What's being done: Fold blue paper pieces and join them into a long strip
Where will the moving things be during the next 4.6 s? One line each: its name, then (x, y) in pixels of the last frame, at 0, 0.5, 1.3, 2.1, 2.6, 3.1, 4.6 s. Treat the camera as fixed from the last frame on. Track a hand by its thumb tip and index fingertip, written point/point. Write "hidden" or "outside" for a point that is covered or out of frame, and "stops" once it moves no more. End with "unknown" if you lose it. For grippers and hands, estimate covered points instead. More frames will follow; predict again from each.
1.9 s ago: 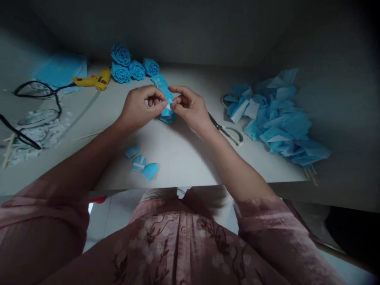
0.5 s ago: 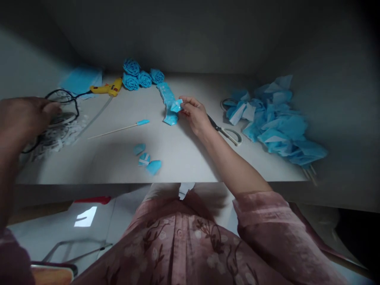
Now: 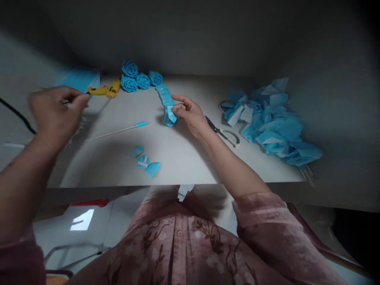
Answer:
folded blue paper petal: (172, 114) (170, 116) (180, 90) (174, 105) hidden hidden hidden
left hand: (97, 96)/(99, 104) (165, 111)/(164, 112) (159, 103)/(160, 105) (169, 117)/(174, 122) (176, 106)/(178, 109) (175, 108)/(175, 107) (174, 109)/(174, 110)
right hand: (168, 106)/(171, 98) (164, 106)/(167, 98) (178, 93)/(184, 101) (179, 106)/(180, 108) (180, 119)/(183, 120) (177, 114)/(182, 114) (181, 105)/(185, 100)

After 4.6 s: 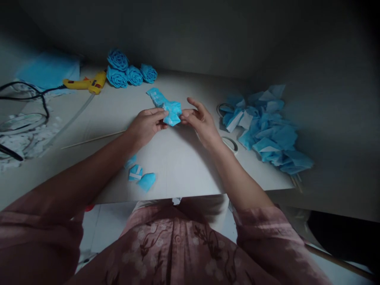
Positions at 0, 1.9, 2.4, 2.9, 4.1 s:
long pleated blue paper strip: (167, 107) (167, 99) (171, 98) stops
folded blue paper piece with white stripe: (135, 173) (135, 173) (135, 173) (135, 173) (181, 121)
pointed folded blue paper piece: (147, 181) (147, 181) (147, 181) (147, 181) (174, 130)
left hand: (170, 112)/(170, 114) (156, 85)/(157, 84) (158, 111)/(161, 117) (117, 147)/(119, 144) (182, 115)/(177, 121)
right hand: (180, 110)/(182, 102) (176, 125)/(177, 107) (187, 115)/(181, 103) (170, 132)/(160, 122) (186, 119)/(182, 110)

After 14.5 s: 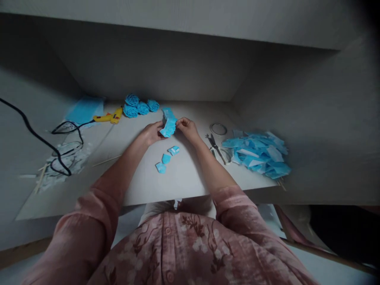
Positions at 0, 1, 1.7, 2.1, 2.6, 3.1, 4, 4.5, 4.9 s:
long pleated blue paper strip: (169, 123) (172, 117) (174, 118) (170, 113) (172, 114) (180, 122) (175, 118) (171, 109) (174, 117)
left hand: (163, 121)/(165, 124) (168, 113)/(170, 116) (172, 124)/(174, 116) (170, 118)/(171, 109) (172, 118)/(172, 111) (174, 130)/(178, 118) (169, 108)/(170, 114) (167, 103)/(166, 111) (169, 103)/(169, 117)
right hand: (176, 124)/(177, 126) (175, 117)/(176, 121) (173, 116)/(178, 124) (173, 117)/(173, 115) (172, 119)/(173, 113) (189, 106)/(175, 116) (178, 116)/(177, 104) (186, 100)/(175, 102) (173, 93)/(171, 91)

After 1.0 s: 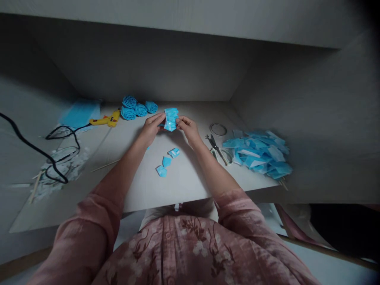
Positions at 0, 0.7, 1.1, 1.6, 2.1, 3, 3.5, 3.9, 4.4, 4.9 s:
long pleated blue paper strip: (171, 119) (173, 119) (169, 114) (171, 115) (179, 123) (174, 120) (170, 111) (174, 119) (167, 123) (170, 124)
left hand: (167, 114)/(169, 118) (171, 126)/(173, 117) (169, 119)/(169, 111) (171, 120)/(171, 112) (173, 132)/(178, 119) (168, 110)/(169, 115) (166, 104)/(165, 112) (168, 105)/(168, 119) (159, 100)/(158, 107) (158, 96)/(159, 108)
right hand: (174, 118)/(175, 122) (172, 118)/(177, 125) (172, 119)/(172, 117) (171, 120)/(172, 114) (188, 107)/(174, 117) (178, 118)/(175, 105) (185, 101)/(174, 104) (172, 94)/(170, 92) (166, 96)/(163, 95) (169, 95)/(167, 92)

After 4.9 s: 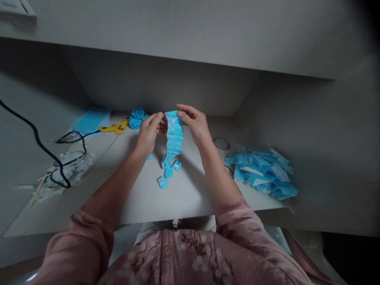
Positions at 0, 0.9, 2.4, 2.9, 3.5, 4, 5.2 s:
long pleated blue paper strip: (175, 136) (177, 140) (170, 133) (173, 131) (169, 126) (171, 124) (169, 122)
left hand: (166, 111)/(165, 121) (171, 113)/(168, 124) (167, 117)/(163, 107) (163, 107)/(165, 111) (163, 110)/(160, 119) (168, 114)/(165, 114) (165, 118)/(163, 110)

